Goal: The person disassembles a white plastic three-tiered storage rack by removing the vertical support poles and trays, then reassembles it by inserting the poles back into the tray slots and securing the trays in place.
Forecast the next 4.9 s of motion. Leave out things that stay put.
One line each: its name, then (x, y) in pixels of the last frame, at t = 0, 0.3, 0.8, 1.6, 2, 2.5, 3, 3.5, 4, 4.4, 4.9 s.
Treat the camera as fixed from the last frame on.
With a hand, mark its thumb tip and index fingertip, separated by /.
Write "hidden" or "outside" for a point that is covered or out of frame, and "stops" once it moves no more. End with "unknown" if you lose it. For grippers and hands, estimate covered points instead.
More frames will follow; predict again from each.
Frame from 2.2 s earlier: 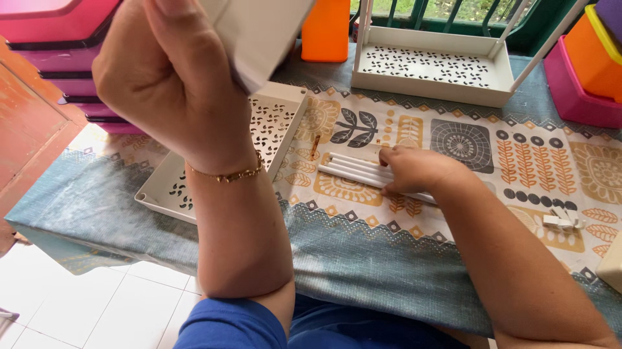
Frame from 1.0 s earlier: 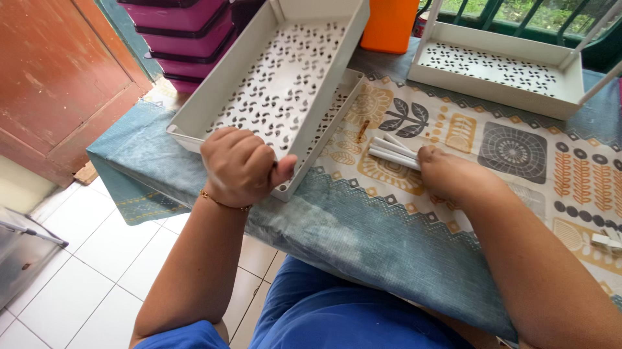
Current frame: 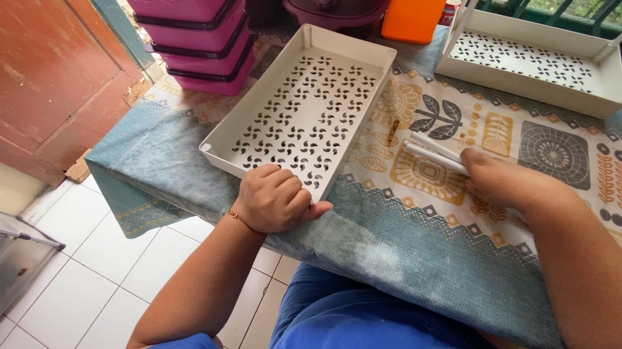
white perforated plastic tray: (304, 111) (304, 113) (283, 109) (294, 113) stops
bundle of white poles: (459, 165) (468, 144) (325, 102) (308, 140) (321, 126) (311, 136) stops
white two-tier plastic rack: (530, 56) (530, 56) (530, 56) (530, 56) (530, 56) (530, 56) (568, 13) (539, 50) (531, 93) (535, 77) (562, 55)
left hand: (333, 202)/(291, 206) (328, 208)/(288, 204) (316, 212)/(280, 179) (302, 207)/(276, 162) (317, 211)/(303, 168) (434, 205)/(437, 175) (514, 185)/(520, 157) (586, 147)/(621, 88) outside outside outside
right hand: (472, 158)/(474, 173) (471, 164)/(478, 152) (342, 101)/(316, 101) (325, 137)/(293, 136) (363, 111)/(341, 97) outside outside outside outside outside outside

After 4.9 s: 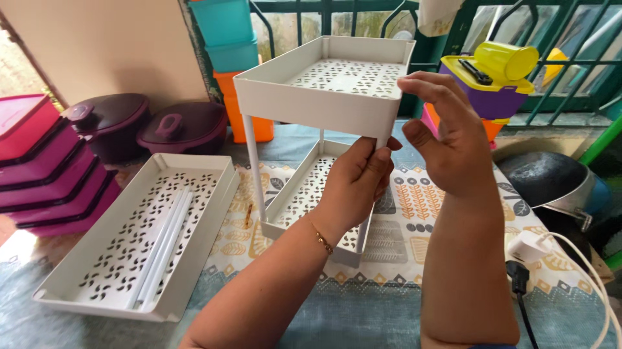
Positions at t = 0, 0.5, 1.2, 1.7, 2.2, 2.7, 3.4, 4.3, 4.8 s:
white two-tier plastic rack: (321, 136) (337, 119) (344, 130) (350, 133) (357, 133) (346, 131) (357, 134) (325, 124) (321, 128)
left hand: (387, 150)/(401, 148) (386, 154)/(389, 150) (419, 179)/(421, 174) (423, 184)/(412, 193) (439, 202)/(423, 208) (422, 200)/(413, 191) (312, 111)/(327, 116) (365, 142)/(352, 140) (377, 167)/(363, 161)
right hand: (395, 122)/(401, 86) (399, 115)/(408, 107) (455, 107)/(443, 138) (471, 104)/(457, 135) (485, 99)/(470, 128) (479, 103)/(472, 138) (503, 87)/(492, 118) (391, 115)/(404, 113) (415, 136)/(433, 148)

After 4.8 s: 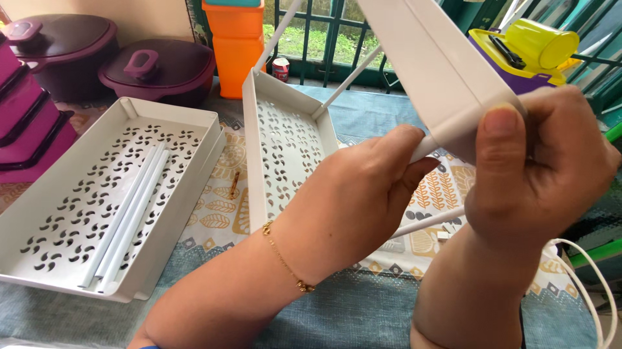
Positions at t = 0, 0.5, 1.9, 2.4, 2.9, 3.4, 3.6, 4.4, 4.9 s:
white two-tier plastic rack: (355, 102) (351, 111) (369, 120) (376, 119) (390, 117) (373, 121) (377, 141) (342, 130) (332, 103)
left hand: (435, 165)/(415, 153) (440, 181)/(413, 170) (442, 205)/(425, 199) (469, 204)/(443, 201) (466, 245)/(439, 243) (434, 175)/(432, 144) (290, 47)/(256, 14) (163, 3)/(185, 40) (250, 27)/(245, 43)
right hand: (500, 132)/(499, 148) (521, 103)/(499, 153) (556, 143)/(511, 158) (563, 151)/(532, 154) (621, 120)/(564, 151) (512, 90)/(544, 107) (613, 100)/(615, 115) (593, 81)/(547, 90) (491, 69)/(490, 61)

